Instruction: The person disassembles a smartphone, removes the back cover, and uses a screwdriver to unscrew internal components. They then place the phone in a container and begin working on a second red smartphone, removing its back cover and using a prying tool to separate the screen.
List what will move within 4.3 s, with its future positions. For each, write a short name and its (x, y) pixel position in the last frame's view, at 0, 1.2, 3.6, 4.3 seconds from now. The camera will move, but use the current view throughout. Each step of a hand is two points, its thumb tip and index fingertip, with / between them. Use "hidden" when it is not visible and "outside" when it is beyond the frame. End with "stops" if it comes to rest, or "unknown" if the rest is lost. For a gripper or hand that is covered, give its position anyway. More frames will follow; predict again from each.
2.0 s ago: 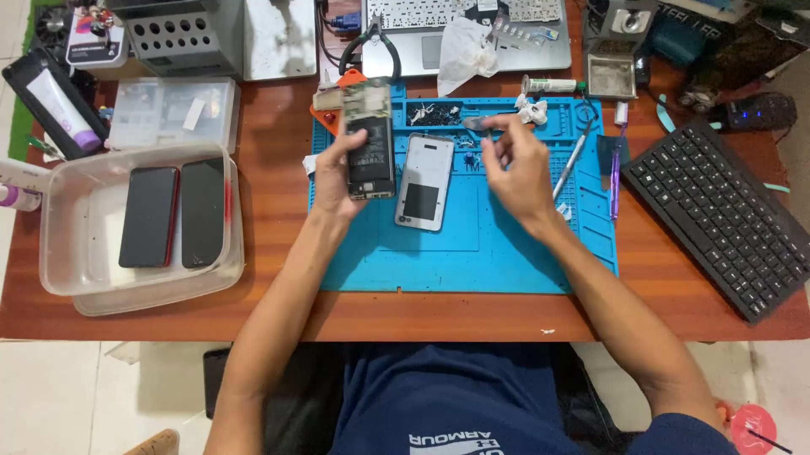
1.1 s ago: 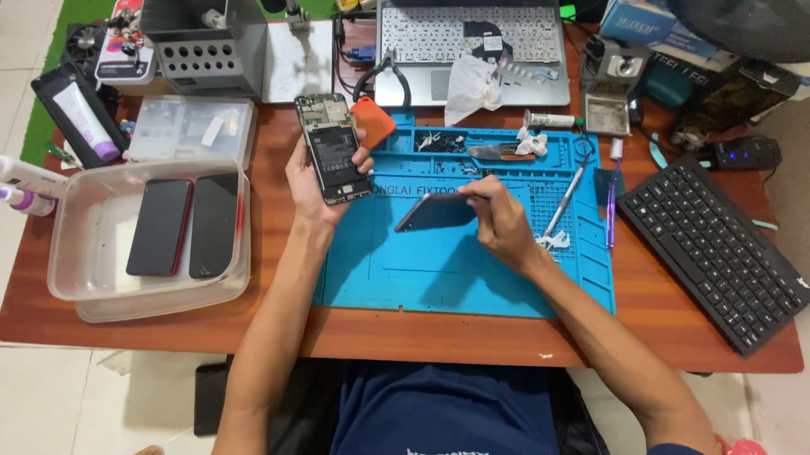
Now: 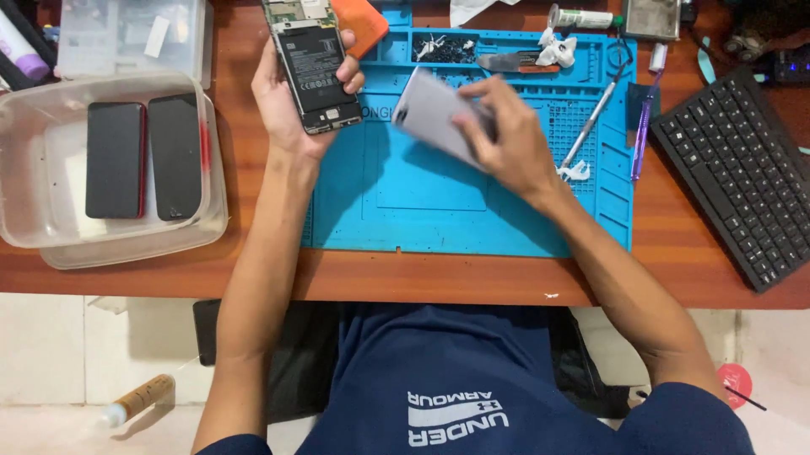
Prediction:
black smartphone body: (313, 61) (305, 72) hidden (359, 79)
silver phone back cover: (443, 119) (420, 123) stops
silver precision screwdriver: hidden (506, 130) (537, 238) (541, 203)
left hand: (280, 32)/(330, 19) (275, 39)/(306, 51) unknown
right hand: (452, 123)/(464, 99) (490, 117)/(501, 88) (552, 248)/(558, 244) (542, 213)/(553, 212)

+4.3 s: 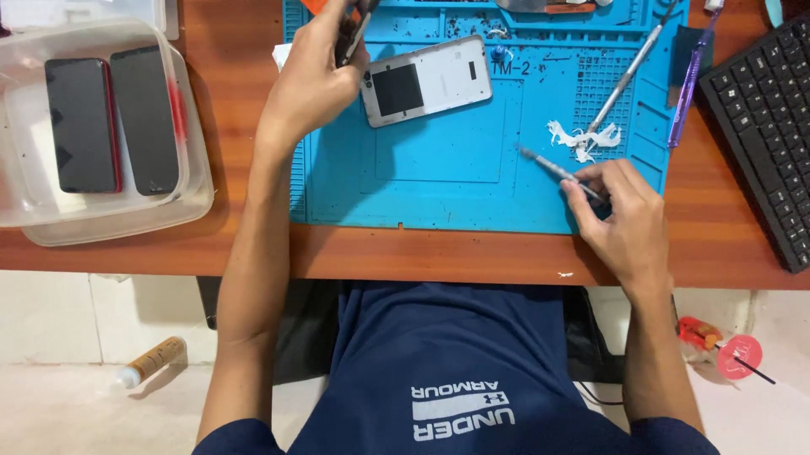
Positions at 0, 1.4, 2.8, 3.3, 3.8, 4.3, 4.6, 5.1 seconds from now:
black smartphone body: (353, 28) (316, 181) (355, 65) (414, 54) (432, 74) (445, 89) stops
silver phone back cover: (425, 81) (347, 61) (437, 167) stops
silver precision screwdriver: (563, 176) (561, 167) (525, 49) (526, 66) (523, 78) (568, 64) (549, 72) (554, 75)
left hand: (360, 54)/(376, 11) (304, 134)/(291, 104) (376, 78)/(398, 9) (432, 42)/outside (466, 91)/(466, 75) (477, 106)/(475, 96) (485, 112)/(478, 100) (483, 110)/(476, 99)
right hand: (564, 187)/(576, 186) (562, 173)/(573, 171) (542, 45)/(543, 53) (539, 58)/(540, 62) (520, 83)/(525, 70) (572, 58)/(580, 48) (554, 68)/(561, 60) (556, 71)/(556, 61)

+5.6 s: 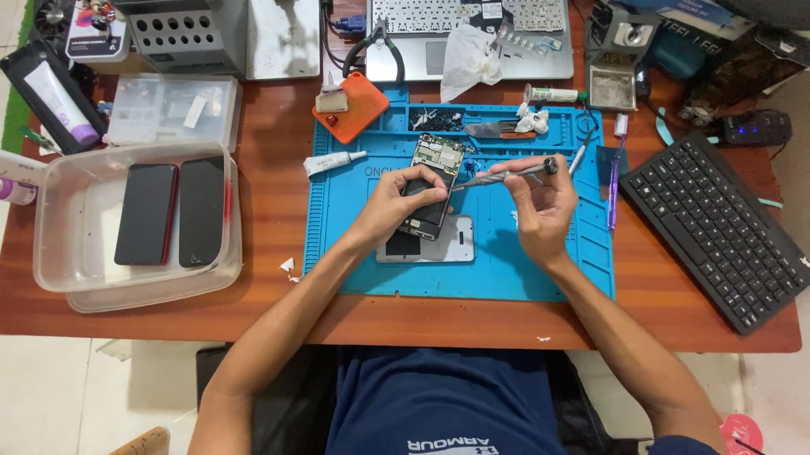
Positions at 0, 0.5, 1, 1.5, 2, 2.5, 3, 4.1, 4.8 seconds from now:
black smartphone body: (430, 186) (430, 187) (438, 191) (438, 193) (440, 192) (441, 194) (441, 196) (454, 219) (453, 218)
silver precision screwdriver: (505, 176) (501, 178) (508, 175) (506, 178) (508, 177) (509, 178) (506, 181) (483, 185) (488, 183)
left hand: (455, 195)/(450, 191) (453, 195)/(449, 192) (459, 203)/(454, 199) (459, 202)/(455, 197) (459, 203)/(457, 202) (461, 203)/(460, 203) (460, 201)/(459, 201) (458, 221)/(459, 171) (455, 217)/(456, 168)
right hand: (507, 172)/(509, 168) (502, 175)/(504, 172) (507, 173)/(509, 169) (508, 173)/(509, 169) (509, 173)/(507, 168) (506, 171)/(510, 169) (500, 177)/(504, 170) (491, 188)/(504, 177) (486, 189)/(510, 175)

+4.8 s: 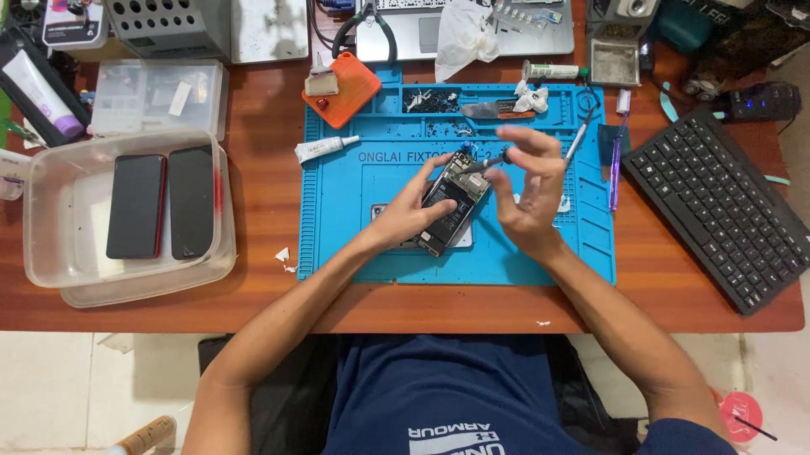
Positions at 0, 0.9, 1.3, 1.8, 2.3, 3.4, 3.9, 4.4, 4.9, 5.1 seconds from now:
black smartphone body: (452, 202) (453, 204) (454, 203) (447, 187) (385, 137) (425, 158) (434, 160) (434, 162) (436, 172) (434, 180)
silver phone back cover: (421, 230) (421, 230) (421, 230) (421, 230) (421, 230) (458, 155) (457, 159) hidden hidden hidden
silver precision screwdriver: (487, 164) (493, 167) (487, 166) (531, 150) (499, 167) hidden (495, 169) stops
left hand: (454, 201)/(455, 150) (454, 203)/(457, 150) (456, 202)/(457, 157) (453, 194)/(448, 147) (368, 126)/(383, 97) (420, 165)/(406, 134) (428, 167)/(418, 139) (425, 159)/(417, 141) (407, 135)/(399, 164) (401, 130)/(380, 163)
right hand: (486, 171)/(510, 156) (493, 165)/(520, 157) (495, 163)/(516, 155) (538, 131)/(568, 104) (492, 167)/(488, 149) (475, 157)/(453, 149) (462, 170)/(446, 152) (459, 171)/(439, 152) (454, 171)/(434, 157) (453, 176)/(431, 165)

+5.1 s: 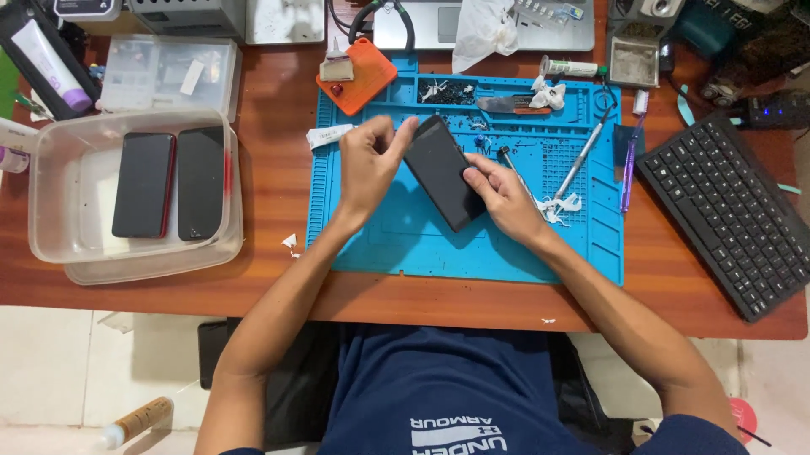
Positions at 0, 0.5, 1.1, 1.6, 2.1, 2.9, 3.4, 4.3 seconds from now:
black smartphone body: (447, 173) (442, 159) (454, 166) (459, 160) (463, 155) (471, 168) (464, 172) (461, 163)
silver phone back cover: hidden hidden hidden (460, 157) (455, 124) (472, 164) (463, 169) (461, 159)
left hand: (417, 120)/(393, 153) (419, 135)/(425, 121) (428, 139)/(436, 125) (445, 156)/(465, 148) (443, 154)/(451, 140) (456, 168)/(469, 159) (445, 165)/(450, 161) (441, 155)/(454, 151)
right hand: (465, 170)/(443, 158) (462, 176)/(472, 126) (480, 160)/(479, 146) (474, 170)/(478, 154) (484, 165)/(482, 158) (479, 169)/(479, 158) (469, 171)/(461, 163) (474, 167)/(474, 157)

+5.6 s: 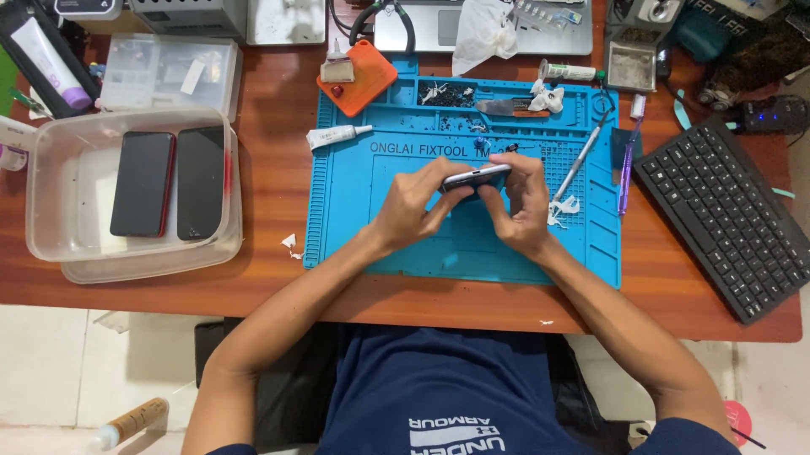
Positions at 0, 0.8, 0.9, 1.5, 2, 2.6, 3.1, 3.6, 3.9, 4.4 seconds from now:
black smartphone body: (476, 181) (465, 206) (465, 205) (466, 190) (455, 162) (453, 157) (440, 161) (315, 138) (137, 166) (126, 182)
left hand: (468, 186)/(478, 170) (458, 169)/(463, 184) (458, 165)/(461, 184) (460, 163)/(466, 170) (434, 145)/(424, 125) (435, 144)/(441, 125) (418, 134)/(428, 134) (301, 127)/(295, 103) (132, 147)/(127, 125) (20, 158)/(23, 136)
right hand: (484, 185)/(496, 157) (473, 189)/(480, 157) (472, 187)/(478, 156) (479, 165)/(487, 139) (482, 166)/(484, 128) (471, 174)/(465, 150) (468, 168)/(455, 151) (333, 151)/(330, 123) (136, 174)/(137, 167) (119, 168)/(141, 164)

